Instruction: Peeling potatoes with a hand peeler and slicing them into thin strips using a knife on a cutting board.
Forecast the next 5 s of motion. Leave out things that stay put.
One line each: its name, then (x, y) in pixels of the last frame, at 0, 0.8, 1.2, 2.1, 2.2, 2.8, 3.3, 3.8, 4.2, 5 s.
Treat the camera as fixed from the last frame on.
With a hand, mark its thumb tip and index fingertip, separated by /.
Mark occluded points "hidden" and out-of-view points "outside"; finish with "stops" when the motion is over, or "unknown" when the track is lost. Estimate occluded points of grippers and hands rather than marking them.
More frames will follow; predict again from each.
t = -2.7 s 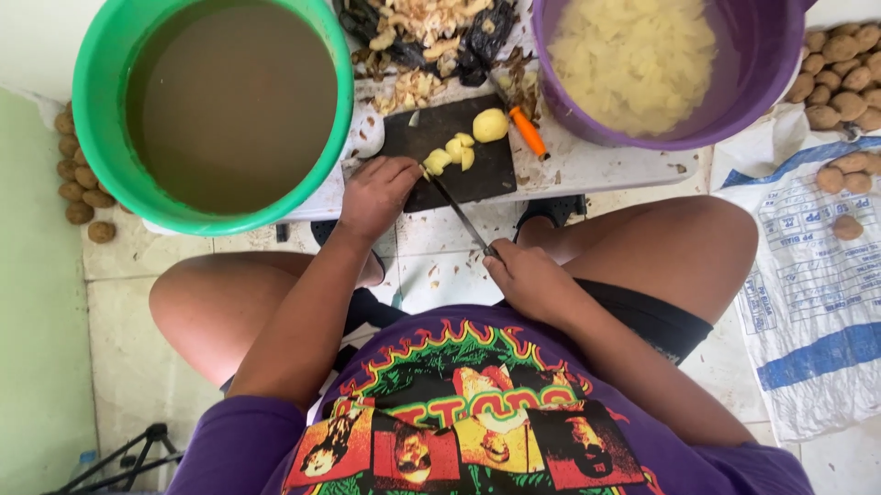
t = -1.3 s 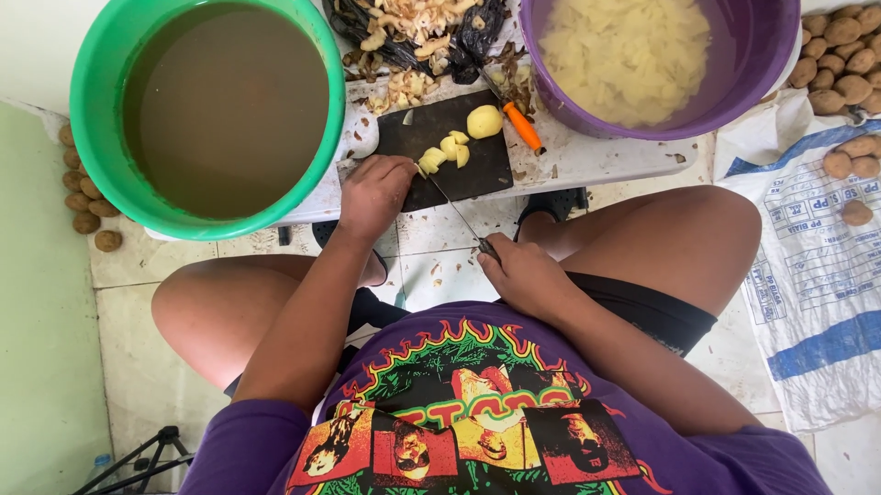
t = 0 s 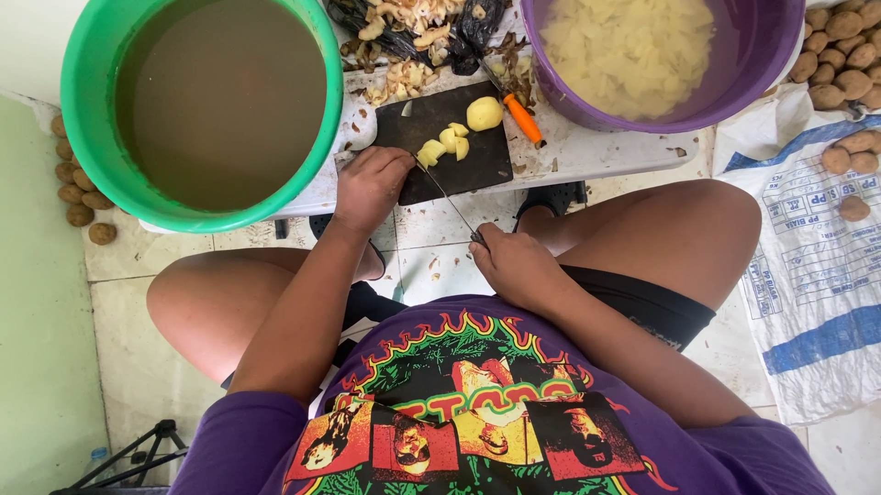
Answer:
kitchen knife with dark handle: (453, 206) (460, 210) (461, 211) (457, 205) (465, 205) (480, 176) (478, 175) (481, 173) (487, 181) (504, 153)
left hand: (410, 154)/(411, 160) (410, 157)/(410, 166) (402, 165)/(405, 167) (409, 164)/(408, 155) (412, 166)/(410, 157) (414, 166)/(436, 137) (427, 177)/(436, 157) (405, 174)/(418, 154) (481, 93)/outside (446, 162)/(444, 126)
right hand: (478, 244)/(484, 240) (488, 252)/(494, 252) (488, 248)/(491, 245) (484, 246)/(486, 242) (486, 240)/(487, 235) (493, 228)/(495, 221) (494, 227)/(494, 219) (494, 225)/(494, 219) (500, 229)/(499, 222) (509, 209)/(501, 202)

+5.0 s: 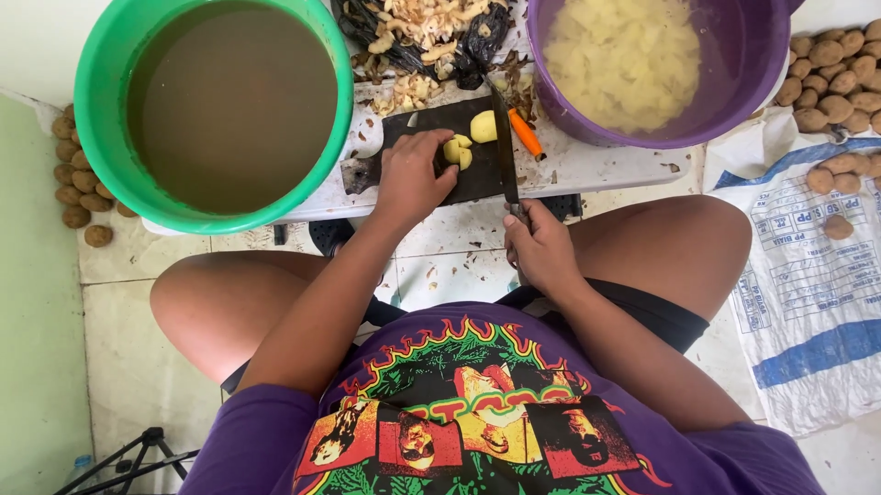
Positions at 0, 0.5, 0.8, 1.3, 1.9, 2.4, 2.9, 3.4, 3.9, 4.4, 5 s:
kitchen knife with dark handle: (508, 165) (516, 163) (509, 166) (492, 174) (491, 174) (472, 196) (458, 203) (459, 202) (456, 201) (457, 201) (462, 207)
peeled potato chunk: (452, 151) (456, 154) (453, 155) (447, 171) (451, 171) (437, 164) stops
left hand: (451, 172)/(450, 137) (457, 177)/(465, 152) (458, 175)/(457, 143) (434, 176)/(438, 150) (455, 188)/(455, 164) (433, 176)/(435, 168) (430, 172)/(432, 170) stops
right hand: (511, 219)/(504, 212) (506, 236)/(509, 208) (501, 235)/(507, 210) (494, 240)/(496, 218) (495, 243)/(495, 221) (485, 244)/(486, 234) (472, 241)/(476, 236) (483, 247)/(485, 232) (481, 246)/(482, 233) (482, 249)/(484, 235) (483, 251)/(484, 240)

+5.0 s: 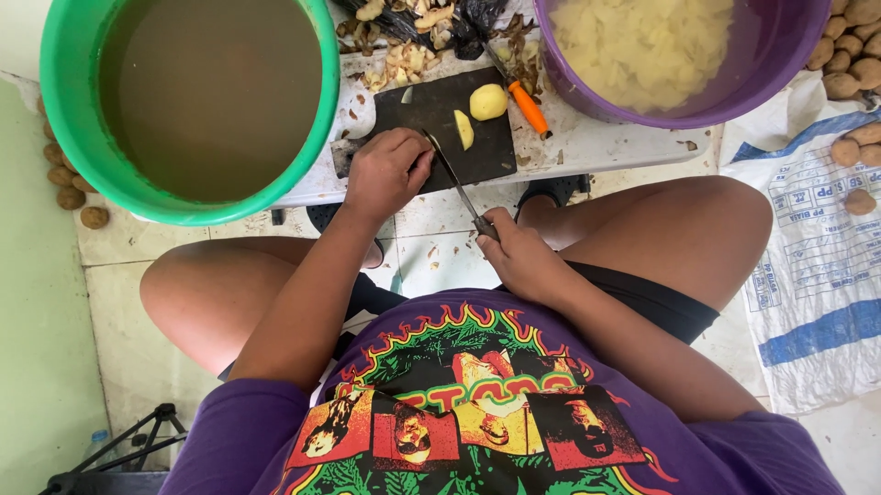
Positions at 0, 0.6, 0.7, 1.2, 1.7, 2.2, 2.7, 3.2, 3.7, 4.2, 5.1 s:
kitchen knife with dark handle: (461, 190) (464, 198) (467, 198) (468, 198) (466, 199) (461, 196) (460, 198) (475, 204) (472, 200) stops
right hand: (484, 236)/(485, 223) (485, 245)/(488, 235) (490, 247)/(493, 236) (491, 248)/(492, 233) (490, 248)/(493, 234) (486, 242)/(485, 235) (482, 238)/(482, 231) (500, 256)/(503, 244) (498, 250)/(499, 239) (491, 245)/(491, 234) (490, 241)/(494, 223)

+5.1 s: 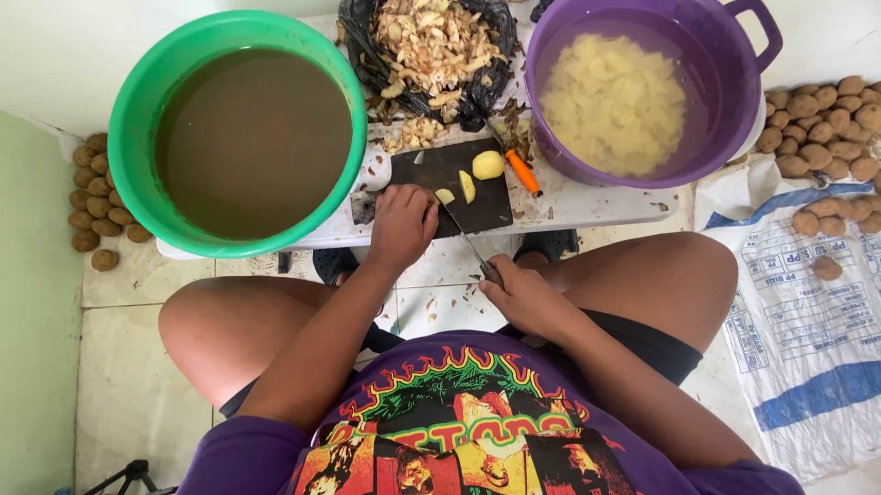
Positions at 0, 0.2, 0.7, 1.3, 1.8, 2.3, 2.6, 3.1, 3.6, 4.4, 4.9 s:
right hand: (486, 282)/(491, 268) (488, 283)/(493, 265) (489, 290)/(492, 270) (489, 290)/(491, 270) (489, 290)/(492, 271) (491, 291)/(495, 272) (490, 292)/(494, 273) (486, 292)/(489, 272) (502, 306)/(507, 287) (497, 300)/(501, 279) (497, 302)/(499, 281)

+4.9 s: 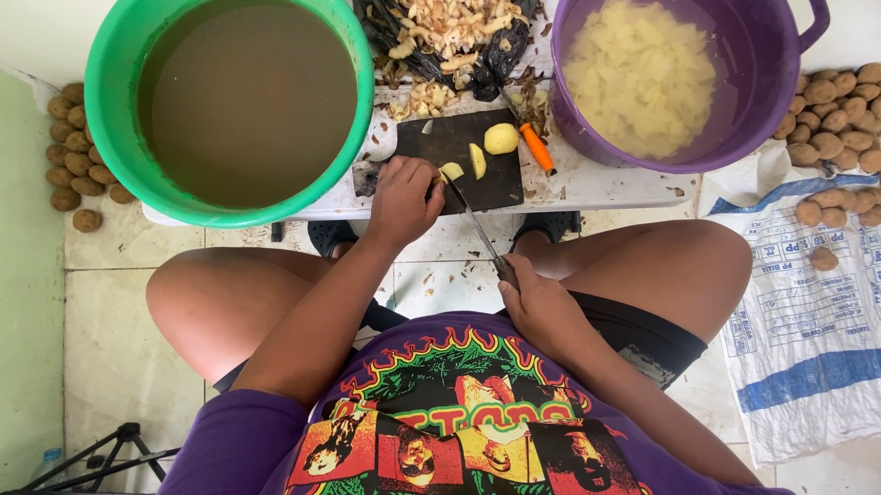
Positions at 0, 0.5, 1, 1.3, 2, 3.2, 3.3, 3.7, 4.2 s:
left hand: (442, 180)/(437, 178) (443, 179)/(437, 177) (443, 179)/(442, 172) (442, 179)/(445, 168) (445, 182)/(442, 163) (449, 184)/(444, 161) (448, 184)/(446, 154) (445, 187)/(446, 168) (454, 169)/(447, 163)

